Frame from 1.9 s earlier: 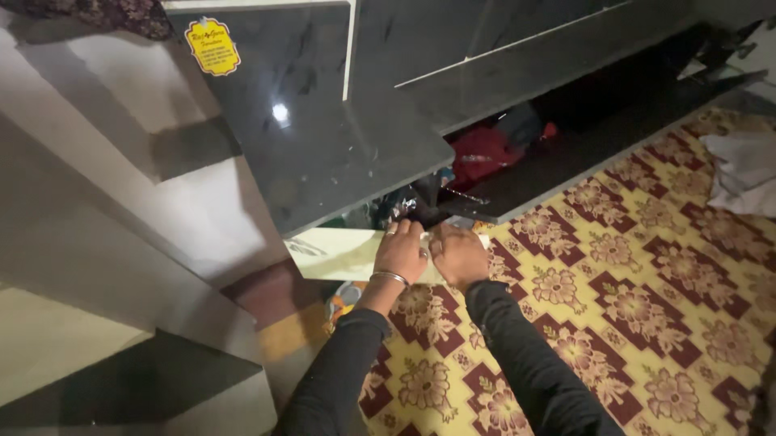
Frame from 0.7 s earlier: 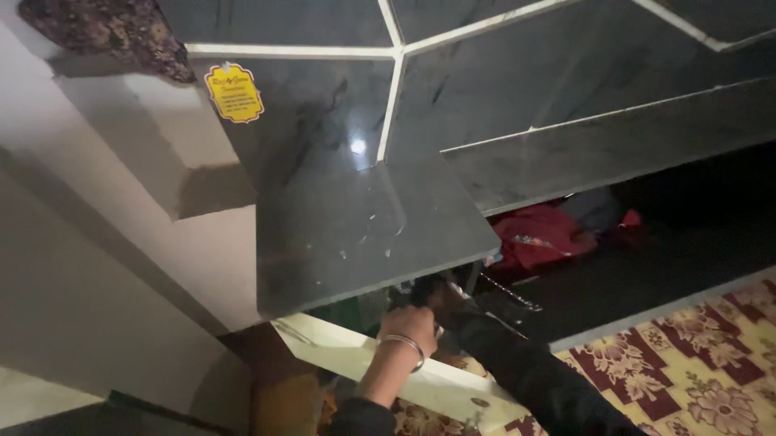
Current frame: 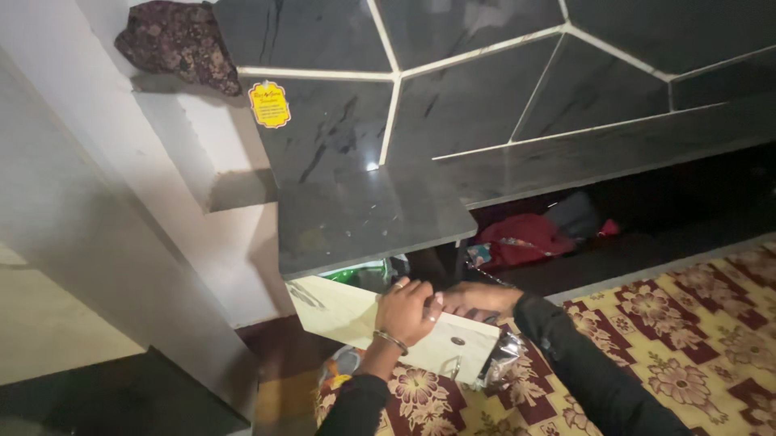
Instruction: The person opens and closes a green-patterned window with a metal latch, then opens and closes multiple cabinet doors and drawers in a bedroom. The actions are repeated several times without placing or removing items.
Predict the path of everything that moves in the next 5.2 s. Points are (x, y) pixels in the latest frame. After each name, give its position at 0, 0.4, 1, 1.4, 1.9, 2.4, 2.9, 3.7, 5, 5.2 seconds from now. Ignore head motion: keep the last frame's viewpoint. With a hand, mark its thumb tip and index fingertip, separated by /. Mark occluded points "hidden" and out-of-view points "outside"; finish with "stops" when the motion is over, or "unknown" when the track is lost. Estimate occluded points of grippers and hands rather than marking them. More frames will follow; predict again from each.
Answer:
cream marble-patterned cabinet door: (388, 325) (363, 286) (363, 284) (382, 251) stops
long dark glossy headboard flap: (630, 260) (630, 260) (630, 260) (630, 260) (630, 260) (639, 223) (628, 217) (629, 204) (601, 200) (588, 199)
left hand: (439, 294)/(425, 298) (392, 277)/(397, 266) (442, 272)/(447, 259) (541, 303)/(547, 272) (549, 286)/(565, 259) (537, 240)/(543, 213) (532, 230)/(540, 199) (524, 205)/(531, 175) (503, 193)/(508, 166) (496, 182)/(495, 158)
right hand: (450, 307)/(449, 318) (480, 266)/(472, 245) (541, 257)/(539, 237) (593, 298)/(593, 253) (574, 287)/(595, 255) (569, 243)/(569, 208) (552, 225)/(558, 190) (543, 199)/(557, 169) (510, 210)/(532, 162) (504, 205)/(519, 155)

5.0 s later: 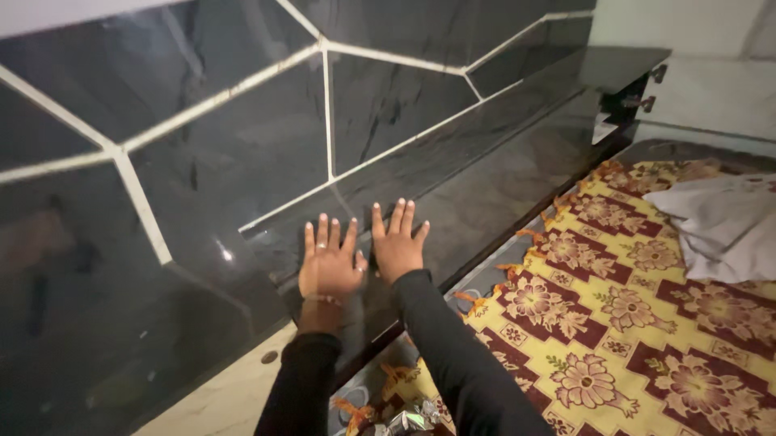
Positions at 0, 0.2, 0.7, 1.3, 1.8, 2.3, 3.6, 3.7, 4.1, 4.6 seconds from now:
long dark glossy headboard flap: (467, 216) (454, 219) (454, 215) (437, 216) (477, 256) stops
left hand: (359, 252)/(352, 218) (347, 240)/(335, 213) (348, 230)/(334, 207) (342, 295)/(336, 248) (353, 158)/(336, 58) outside outside outside outside outside
right hand: (379, 267)/(378, 203) (370, 262)/(362, 199) (371, 262)/(365, 202) (435, 290)/(426, 236) (547, 83)/outside outside outside outside outside outside

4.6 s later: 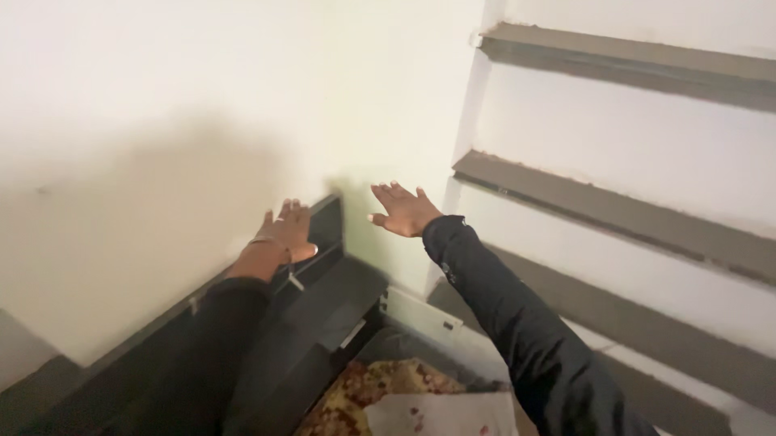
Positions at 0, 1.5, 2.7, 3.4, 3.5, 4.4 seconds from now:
cream marble-patterned cabinet door: (424, 321) (424, 321) (424, 321) (393, 326) (391, 332) (258, 432)
left hand: (311, 247)/(305, 203) (275, 399)/(268, 349) (348, 414)/(328, 370) (308, 414)/(300, 383) (307, 416)/(298, 386) outside/(182, 423)
right hand: (372, 216)/(375, 185) (361, 369)/(363, 328) (434, 379)/(446, 344) (443, 359)/(446, 334) (437, 362)/(440, 341) outside

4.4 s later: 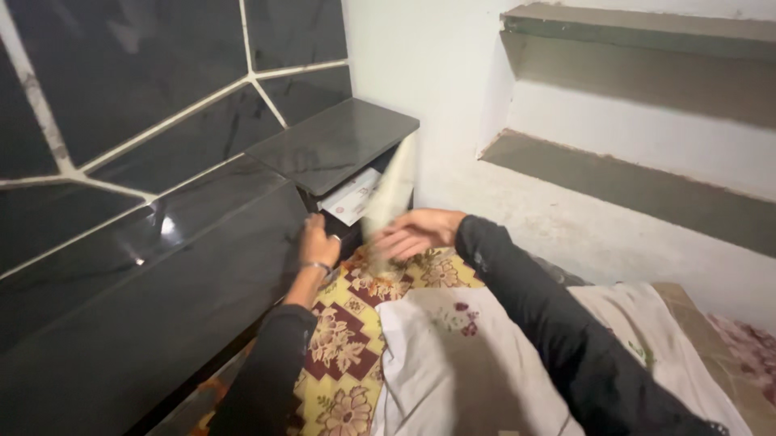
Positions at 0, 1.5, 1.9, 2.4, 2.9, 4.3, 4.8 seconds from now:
left hand: (331, 234)/(321, 214) (331, 241)/(321, 224) (300, 242)/(290, 222) (182, 287)/(136, 248) outside outside outside
right hand: (394, 227)/(381, 237) (412, 217)/(412, 224) (307, 251)/(299, 246) (308, 246)/(304, 198) (140, 319)/(111, 233) outside outside

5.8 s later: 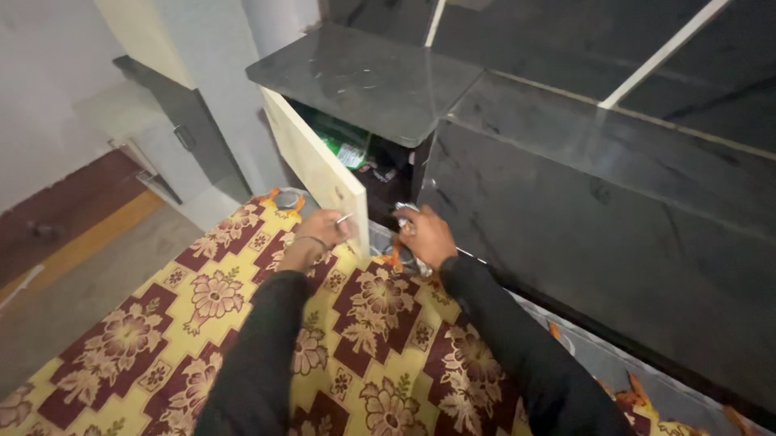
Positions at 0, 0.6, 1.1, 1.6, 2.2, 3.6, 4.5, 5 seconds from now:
cream marble-patterned cabinet door: (316, 167) (312, 182) (305, 170) (316, 155) (290, 143) (290, 143) hidden hidden
crumpled silver foil wrapper: (406, 218) (381, 196) (360, 177) hidden hidden hidden hidden hidden
left hand: (347, 229)/(347, 233) (344, 244)/(350, 245) (329, 241)/(330, 228) (340, 224)/(342, 171) (101, 205)/(58, 131) outside outside outside
right hand: (404, 234)/(397, 214) (361, 199)/(358, 185) (380, 208)/(360, 181) (375, 134)/(360, 117) (186, 90)/(181, 21) outside outside outside

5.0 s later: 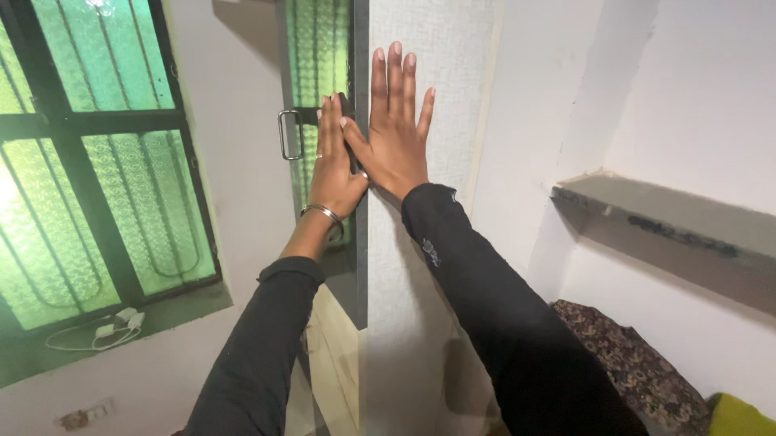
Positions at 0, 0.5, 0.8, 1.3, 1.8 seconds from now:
left hand: (366, 165)/(332, 98) (397, 150)/(359, 94) (352, 183)/(356, 113) (10, 215)/outside outside
right hand: (343, 120)/(381, 55) (365, 112)/(408, 57) (351, 119)/(385, 67) (68, 172)/(108, 131) outside

